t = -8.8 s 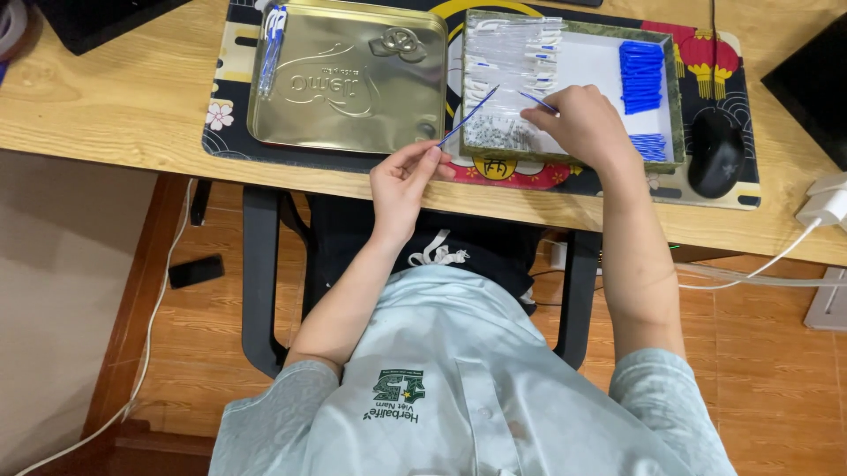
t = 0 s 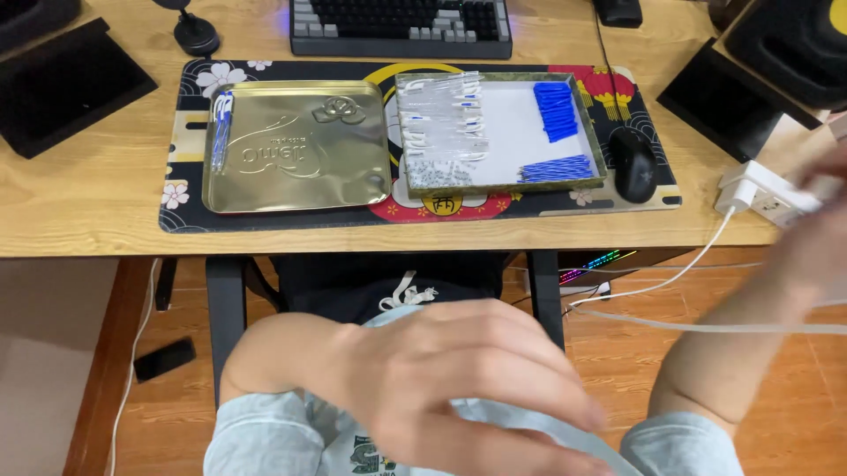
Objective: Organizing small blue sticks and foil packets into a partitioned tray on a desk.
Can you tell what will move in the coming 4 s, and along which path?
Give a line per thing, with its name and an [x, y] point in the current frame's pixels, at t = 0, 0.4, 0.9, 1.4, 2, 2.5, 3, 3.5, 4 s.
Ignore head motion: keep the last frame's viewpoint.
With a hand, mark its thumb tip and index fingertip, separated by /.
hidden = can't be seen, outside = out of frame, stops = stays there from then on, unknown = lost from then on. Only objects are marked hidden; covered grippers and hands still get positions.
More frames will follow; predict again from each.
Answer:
thin blue pen refill: hidden [676, 152] [651, 139] [651, 147] [670, 244] [698, 384] [564, 179] [635, 170] [463, 221]
black computer mouse: [633, 164] [633, 164] [628, 149] [619, 158] [613, 172] stops
left hand: [548, 466]/[586, 436] [527, 468]/[610, 451] [479, 281]/[503, 257] [420, 234]/[435, 222] [315, 159]/[319, 134] [232, 140]/[220, 116] [216, 126]/[220, 127] [217, 136]/[217, 100] [385, 205]/[400, 198]
right hand: [797, 148]/[789, 99] [660, 150]/[659, 129] [608, 160]/[636, 128] [615, 159]/[627, 138] [687, 174]/[696, 137] [669, 377]/[637, 353] [554, 168]/[534, 157] [635, 161]/[620, 148] [448, 213]/[425, 202]

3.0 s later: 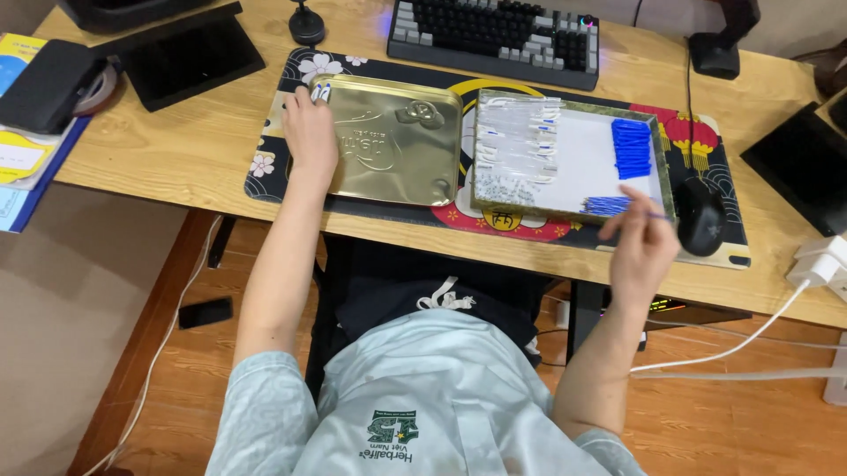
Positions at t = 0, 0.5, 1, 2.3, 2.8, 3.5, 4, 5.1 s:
thin blue pen refill: [648, 214] [724, 219] [539, 236] [508, 234] [530, 231] [551, 234] [566, 235] [549, 237]
clear pen barrel with white clip: hidden hidden [473, 189] [470, 217] [479, 227] [477, 234] [485, 240] [476, 251]
blue pen plunger: hidden hidden hidden hidden hidden [503, 220] [518, 227] [509, 239]
left hand: [314, 107]/[317, 109] [314, 117]/[322, 85] [460, 208]/[474, 203] [471, 216]/[467, 201] [483, 230]/[479, 211] [489, 236]/[491, 219] [497, 245]/[501, 227] [501, 248]/[507, 235]
right hand: [640, 201]/[620, 187] [726, 210]/[710, 194] [527, 226]/[505, 211] [493, 225]/[481, 217] [515, 218]/[494, 223] [498, 226]/[496, 212] [530, 224]/[525, 217] [504, 238]/[507, 231]

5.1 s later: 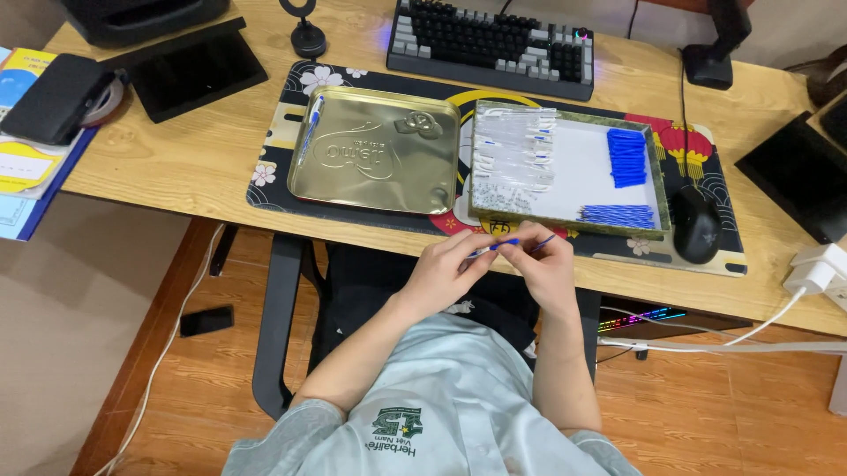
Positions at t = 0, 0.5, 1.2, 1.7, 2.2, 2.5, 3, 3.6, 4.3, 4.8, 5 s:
thin blue pen refill: [543, 243] [558, 248] [635, 231] [750, 209] [744, 190] [751, 189] [720, 192] [559, 229] [536, 206] [575, 127] [544, 133]
clear pen barrel with white clip: [470, 257] [469, 262] [461, 241] [522, 189] [565, 154] [563, 153] [535, 168] [485, 196] [516, 174] [533, 107] [516, 111]
blue pen plunger: [503, 245] [513, 250] [505, 230] [612, 167] [627, 150] [636, 139] [651, 121] hidden hidden hidden hidden
left hand: [495, 254]/[501, 241] [492, 255]/[510, 247] [484, 243]/[490, 235] [601, 164]/[596, 172] [627, 154]/[621, 158] [627, 158]/[622, 151] [668, 117]/[653, 138] [452, 162]/[486, 161] [489, 232]/[493, 221] [469, 218]/[473, 207] [461, 213]/[466, 202]
right hand: [498, 244]/[501, 238] [513, 249]/[515, 241] [604, 222]/[593, 207] [747, 200]/[737, 200] [715, 190]/[709, 186] [729, 193]/[717, 187] [710, 179]/[686, 178] [524, 219]/[519, 209] [506, 191]/[496, 176] [543, 128]/[547, 116] [534, 143]/[538, 140]

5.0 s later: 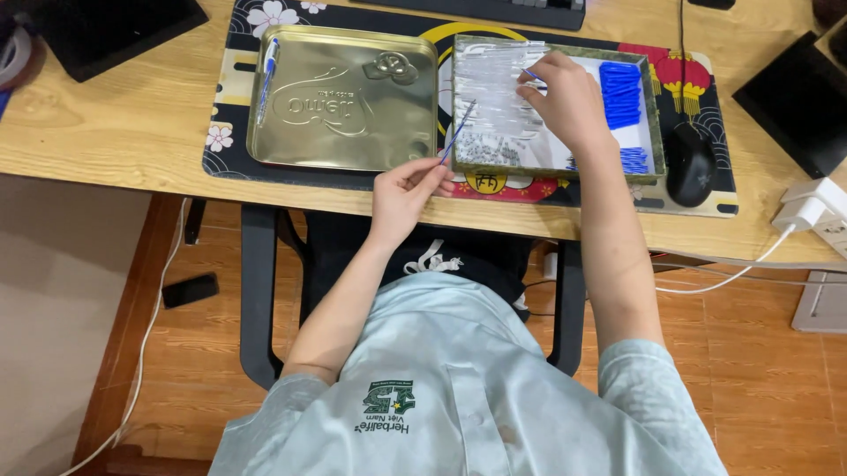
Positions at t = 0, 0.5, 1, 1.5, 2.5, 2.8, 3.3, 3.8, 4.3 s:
thin blue pen refill: [532, 75] [533, 86] [574, 95] [531, 138] [745, 167] [726, 134] [717, 130] [696, 145] [672, 162]
thin blue pen refill: [458, 132] [464, 132] [474, 139] [475, 139] [591, 143] hidden hidden hidden hidden
clear pen barrel with white clip: [266, 79] [266, 79] [266, 79] [266, 79] [266, 79] [266, 79] [266, 79] [266, 79] [268, 53]
left hand: [443, 173]/[448, 161] [447, 172]/[452, 164] [447, 177]/[455, 169] [449, 175]/[455, 165] [564, 146]/[563, 156] [592, 153]/[585, 163] [595, 162]/[577, 166] [474, 59]/[480, 61] [289, 88]/[287, 83]
right hand: [520, 88]/[525, 84] [505, 91]/[484, 87] [526, 98]/[517, 105] [519, 155]/[518, 146] [764, 146]/[723, 145] [720, 134]/[694, 147] [708, 133]/[682, 146] [751, 131]/[716, 137] [688, 143]/[646, 148]

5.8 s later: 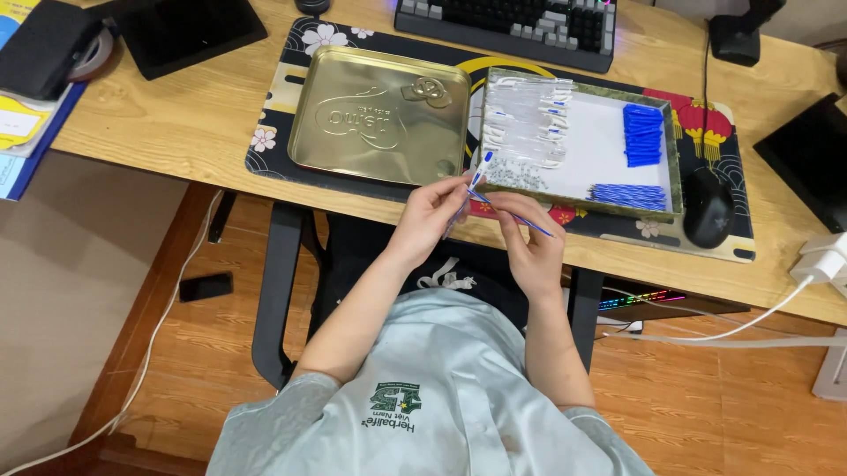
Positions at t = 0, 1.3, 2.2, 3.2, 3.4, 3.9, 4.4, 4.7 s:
thin blue pen refill: [513, 216] [512, 223] [526, 222] [566, 213] [547, 216] [506, 224] [499, 228] [508, 223]
clear pen barrel with white clip: [468, 192] [470, 192] [482, 202] [484, 217] [480, 213] [468, 206] [463, 205] [471, 200]
blue pen plunger: hidden hidden hidden hidden hidden [438, 176] [417, 170] [393, 159]
left hand: [467, 186]/[479, 176] [470, 191]/[464, 171] [489, 209]/[482, 177] [495, 222]/[489, 183] [487, 214]/[480, 167] [445, 180]/[456, 175] [411, 164]/[420, 164] [381, 148]/[391, 146]
right hand: [497, 209]/[490, 203] [494, 210]/[487, 202] [501, 210]/[496, 205] [554, 205]/[530, 182] [527, 204]/[505, 186] [479, 223]/[473, 216] [473, 222]/[469, 207] [479, 218]/[479, 203]

